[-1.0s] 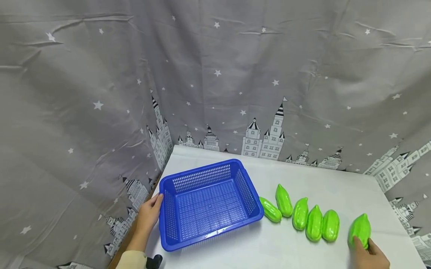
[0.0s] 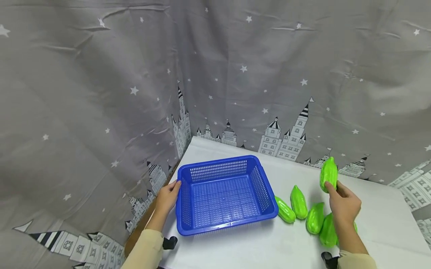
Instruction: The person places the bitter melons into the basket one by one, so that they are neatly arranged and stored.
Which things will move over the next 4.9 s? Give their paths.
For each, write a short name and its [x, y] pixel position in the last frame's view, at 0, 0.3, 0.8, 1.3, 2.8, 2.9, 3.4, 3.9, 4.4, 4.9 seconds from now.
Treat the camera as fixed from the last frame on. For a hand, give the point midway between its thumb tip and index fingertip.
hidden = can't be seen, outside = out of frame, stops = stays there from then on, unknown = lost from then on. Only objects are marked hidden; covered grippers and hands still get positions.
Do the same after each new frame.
green bitter melon: [329, 174] [304, 166] [262, 163] [223, 175] [201, 187] [200, 187] [195, 194] stops
right hand: [324, 181] [299, 172] [257, 169] [220, 179] [200, 190] [199, 190] [193, 199] [193, 196] [202, 169] [242, 150]

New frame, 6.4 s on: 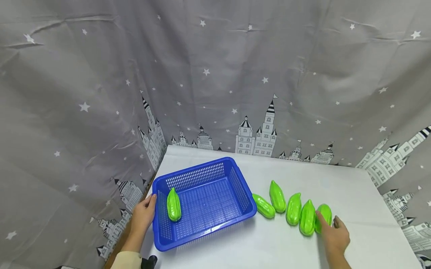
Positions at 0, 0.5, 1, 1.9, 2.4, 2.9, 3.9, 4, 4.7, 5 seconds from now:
green bitter melon with blunt tip: [323, 218] [323, 220] [332, 212] [312, 160] [257, 158] [218, 171] [192, 198] [190, 198] [187, 203] [186, 203]
right hand: [321, 212] [319, 221] [327, 211] [306, 159] [251, 158] [212, 171] [188, 197] [187, 198] [180, 204] [179, 204]

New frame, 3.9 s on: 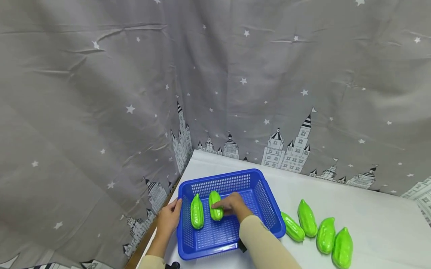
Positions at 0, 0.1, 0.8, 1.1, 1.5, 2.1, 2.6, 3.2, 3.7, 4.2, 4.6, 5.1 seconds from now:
green bitter melon with blunt tip: [215, 205] [214, 206] [210, 211] stops
right hand: [212, 204] [211, 205] [204, 210] [203, 211] [206, 198] [216, 179] [256, 165] [314, 171] [350, 185] [356, 216] [349, 234] [339, 245]

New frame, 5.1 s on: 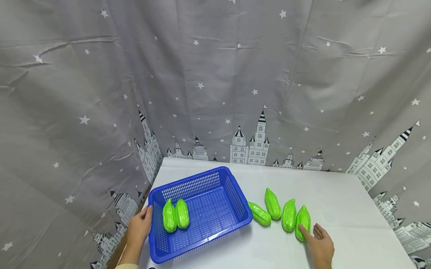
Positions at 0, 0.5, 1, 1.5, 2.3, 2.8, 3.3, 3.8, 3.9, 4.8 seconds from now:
green bitter melon: [303, 223] [303, 224] [303, 224] [313, 217] [325, 185] [318, 181] [287, 172] [265, 173] [260, 173] [223, 184]
right hand: [299, 223] [296, 225] [295, 226] [306, 219] [321, 187] [312, 182] [282, 175] [260, 175] [256, 175] [218, 186]

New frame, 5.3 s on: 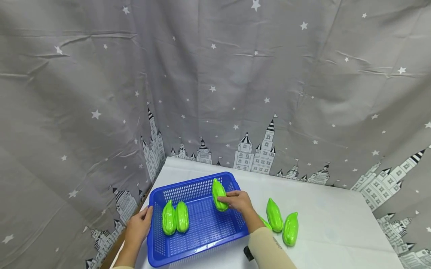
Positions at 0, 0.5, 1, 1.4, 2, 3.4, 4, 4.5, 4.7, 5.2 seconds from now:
green bitter melon: [220, 195] [209, 202] [208, 203] [199, 208] [196, 210] stops
right hand: [214, 197] [204, 203] [202, 205] [194, 210] [190, 212] [207, 178] [254, 164] [284, 173] [288, 182] [288, 212]

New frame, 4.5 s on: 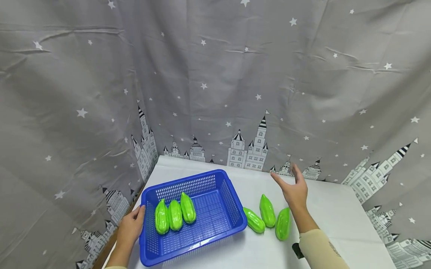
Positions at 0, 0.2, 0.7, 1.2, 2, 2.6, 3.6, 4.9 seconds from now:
green bitter melon: [283, 223] [283, 223] [283, 223] [283, 223] [286, 198] [244, 176] [205, 200] [200, 206]
right hand: [276, 169] [280, 179] [280, 208] [278, 221] [278, 200] [236, 176] [199, 199] [195, 200]

